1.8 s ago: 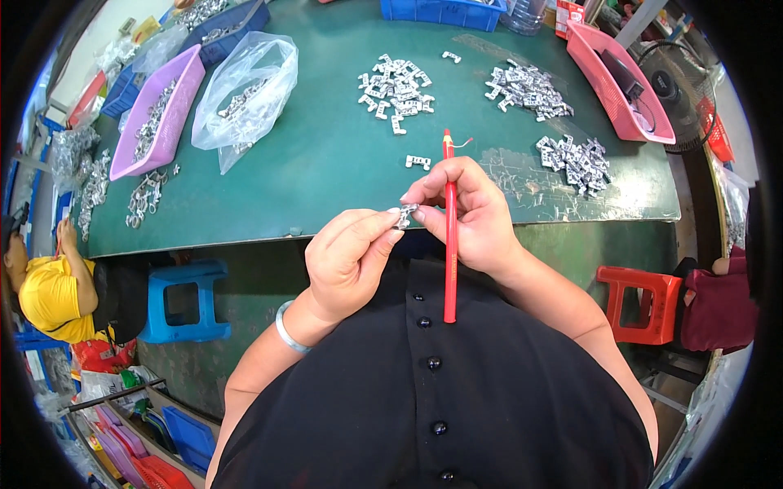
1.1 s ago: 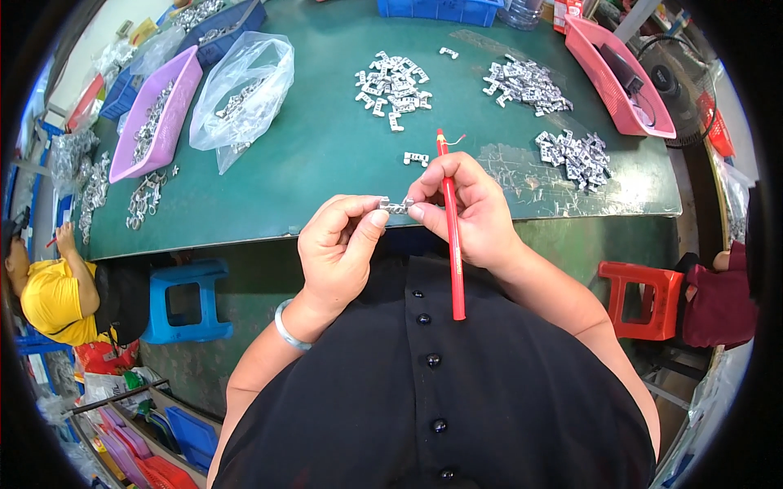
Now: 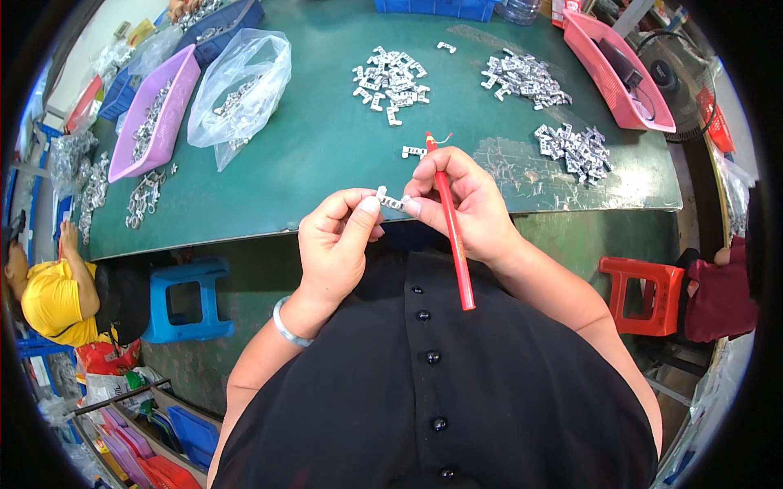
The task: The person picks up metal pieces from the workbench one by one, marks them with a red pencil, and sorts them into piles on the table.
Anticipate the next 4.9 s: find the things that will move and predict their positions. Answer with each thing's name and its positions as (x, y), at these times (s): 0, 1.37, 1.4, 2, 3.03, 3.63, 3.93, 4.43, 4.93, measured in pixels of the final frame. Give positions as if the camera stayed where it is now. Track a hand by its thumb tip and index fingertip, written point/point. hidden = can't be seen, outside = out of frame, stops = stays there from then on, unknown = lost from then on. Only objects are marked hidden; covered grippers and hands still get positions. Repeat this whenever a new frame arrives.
red pencil: (450, 221) (435, 212) (437, 212) (444, 209) (445, 212) (445, 212) (455, 210) (473, 201) (477, 198)
small silver metal bracket: (391, 200) (386, 189) (384, 188) (380, 190) (364, 187) (373, 200) (328, 138) hidden hidden
left hand: (371, 201)/(378, 197) (377, 195)/(397, 175) (372, 194)/(397, 174) (357, 191)/(400, 180) (353, 191)/(373, 197) (359, 196)/(380, 212) (308, 142)/(338, 140) (346, 116)/(353, 113) (400, 157)/(396, 152)
right hand: (411, 204)/(419, 178) (409, 202)/(416, 171) (410, 201)/(419, 171) (419, 198)/(429, 166) (420, 199)/(427, 167) (421, 198)/(429, 167) (432, 194)/(441, 168) (452, 181)/(462, 159) (458, 180)/(469, 157)

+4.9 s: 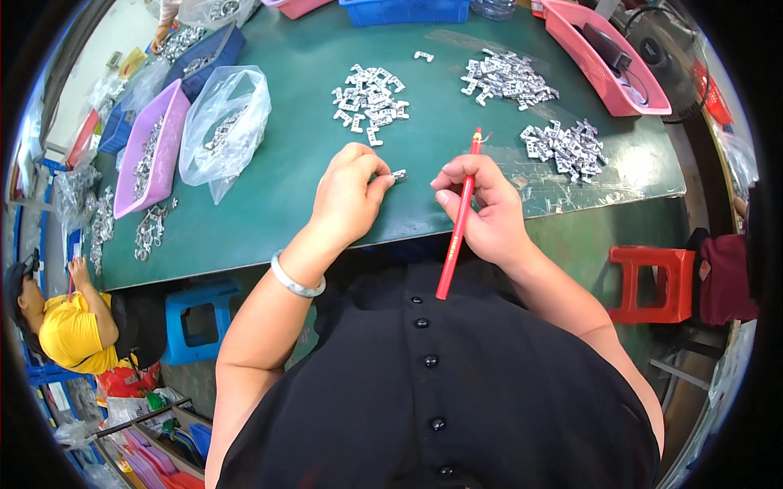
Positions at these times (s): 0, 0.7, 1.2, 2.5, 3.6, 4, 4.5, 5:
red pencil: (462, 213) (435, 228) (438, 227) (435, 234) (443, 235) (441, 231) stops
small silver metal bracket: (398, 176) (388, 204) (392, 211) (392, 217) (405, 222) (394, 213) (397, 211) (385, 209)
left hand: (386, 177)/(381, 172) (381, 197)/(383, 192) (379, 207)/(386, 207) (378, 209)/(395, 206) (402, 237)/(400, 225) (385, 220)/(379, 204) (392, 212)/(396, 192) (371, 206)/(402, 193)
right hand: (442, 196)/(450, 172) (413, 215)/(417, 191) (414, 209)/(418, 182) (414, 218)/(418, 189) (418, 218)/(419, 185) stops

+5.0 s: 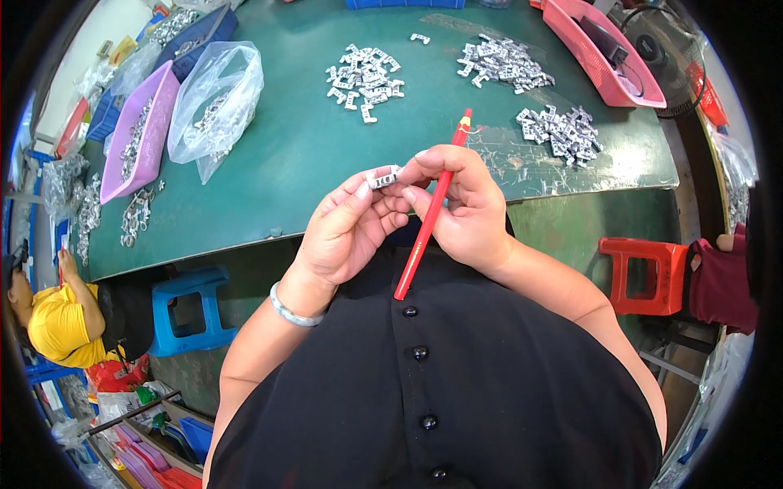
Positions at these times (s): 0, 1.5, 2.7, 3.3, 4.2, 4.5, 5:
red pencil: (436, 204) (475, 204) (488, 215) (499, 211) (500, 212) (492, 215) (496, 205)
left hand: (364, 181)/(396, 169) (378, 193)/(388, 194) (380, 197)/(386, 200) (373, 191)/(379, 197) (372, 193)/(379, 200) unknown
right hand: (409, 193)/(420, 158) (433, 168)/(434, 135) (423, 196)/(422, 193) (438, 191)/(435, 191) (440, 192)/(434, 192) (432, 194)/(429, 194) (442, 178)/(436, 170)

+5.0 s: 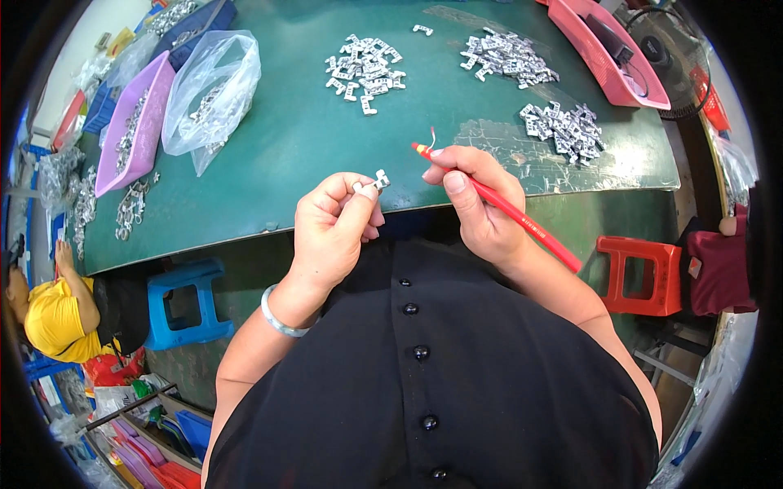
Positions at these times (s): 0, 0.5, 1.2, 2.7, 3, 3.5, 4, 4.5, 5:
red pencil: (499, 203) (481, 206) (563, 156) (471, 180) (471, 186) (472, 183) (471, 182) (459, 198) (448, 207)
small silver metal bracket: (368, 105) (368, 105) (368, 105) (385, 168) stops
left hand: (369, 187)/(377, 193) (376, 189)/(386, 179) (371, 129)/(361, 111) (367, 170)/(379, 167) (368, 175)/(378, 168) (366, 178)/(381, 173) (361, 179)/(380, 177) (373, 182)/(379, 161) (381, 185)/(384, 163)
right hand: (444, 174)/(438, 166) (437, 180)/(435, 160) (541, 128)/(544, 110) (417, 170)/(413, 143) (413, 178)/(412, 145) (414, 172)/(414, 143) (414, 173)/(412, 144) (408, 178)/(414, 145) (404, 187)/(407, 151)

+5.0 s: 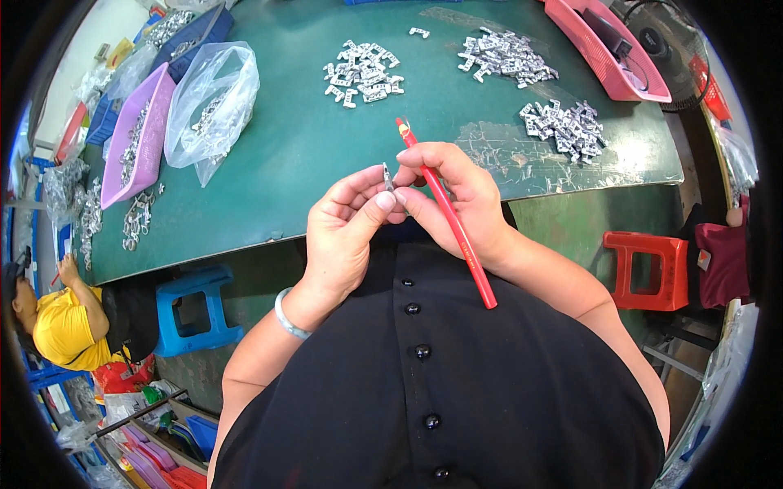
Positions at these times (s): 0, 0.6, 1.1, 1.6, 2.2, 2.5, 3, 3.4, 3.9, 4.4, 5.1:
red pencil: (449, 211) (455, 214) (457, 209) (445, 223) (456, 211) (456, 210) (456, 210) (462, 205) (470, 201) stops
small silver metal bracket: (388, 178) (383, 180) (383, 181) (382, 188) (398, 194) (397, 192) (386, 186) (370, 178) (299, 136) hidden hidden
small silver metal bracket: (350, 98) (350, 98) (350, 98) (350, 98) (350, 98) (350, 98) (350, 98) (350, 98) (350, 98) (350, 98) (365, 120)
left hand: (382, 192)/(384, 169) (361, 183)/(390, 174) (361, 185)/(391, 175) (367, 185)/(394, 178) (382, 205)/(390, 184) (386, 208)/(388, 185) (369, 193)/(378, 185) (349, 179)/(365, 182) (285, 142)/(300, 141) (287, 96)/(296, 91) (378, 127)/(356, 115)
right hand: (405, 193)/(406, 158) (414, 194)/(411, 163) (412, 188)/(415, 153) (403, 200)/(401, 177) (414, 190)/(413, 160) (416, 188)/(414, 157) (414, 189)/(413, 158) (416, 182)/(417, 154) (427, 180)/(426, 154) (432, 178)/(431, 154) (431, 175)/(432, 152)

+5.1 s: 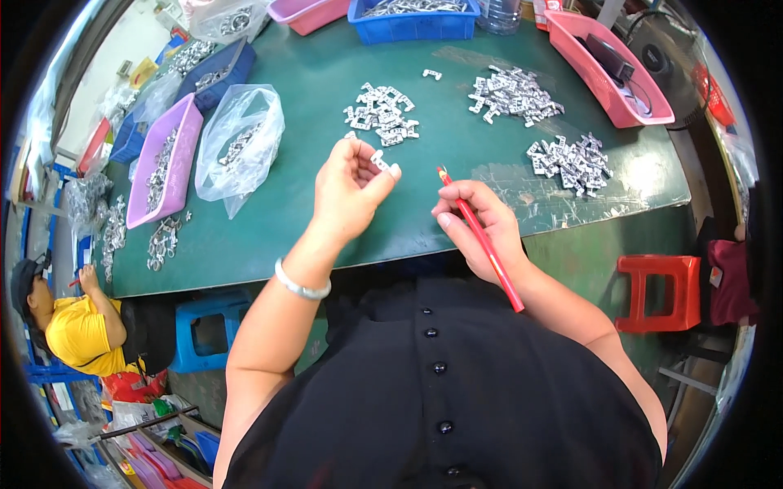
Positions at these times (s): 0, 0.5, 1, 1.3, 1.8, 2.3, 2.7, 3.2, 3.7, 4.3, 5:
red pencil: (482, 237) (475, 236) (483, 233) (484, 231) (464, 41) (408, 95) (377, 117) (376, 121) (380, 119) (414, 163) (412, 200)
small silver metal bracket: (383, 164) (409, 212) (415, 217) (416, 217) (408, 43) hidden hidden hidden hidden hidden hidden
left hand: (394, 171)/(374, 160) (401, 211)/(396, 207) (394, 218)/(402, 212) (395, 217)/(402, 214) (385, 222)/(388, 218) (389, 229)/(393, 220) (391, 231)/(396, 220) (390, 230)/(395, 219) (391, 230)/(396, 218) (349, 196)/(362, 191) unknown
right hand: (443, 217)/(444, 195) (432, 218)/(434, 189) (436, 217)/(434, 190) (436, 216)/(435, 190) (420, 42)/(425, 25) (382, 89)/(380, 84) (374, 112)/(361, 105) (376, 116)/(362, 108) (379, 112)/(369, 104) (379, 164)/(383, 146) (386, 191)/(392, 163)

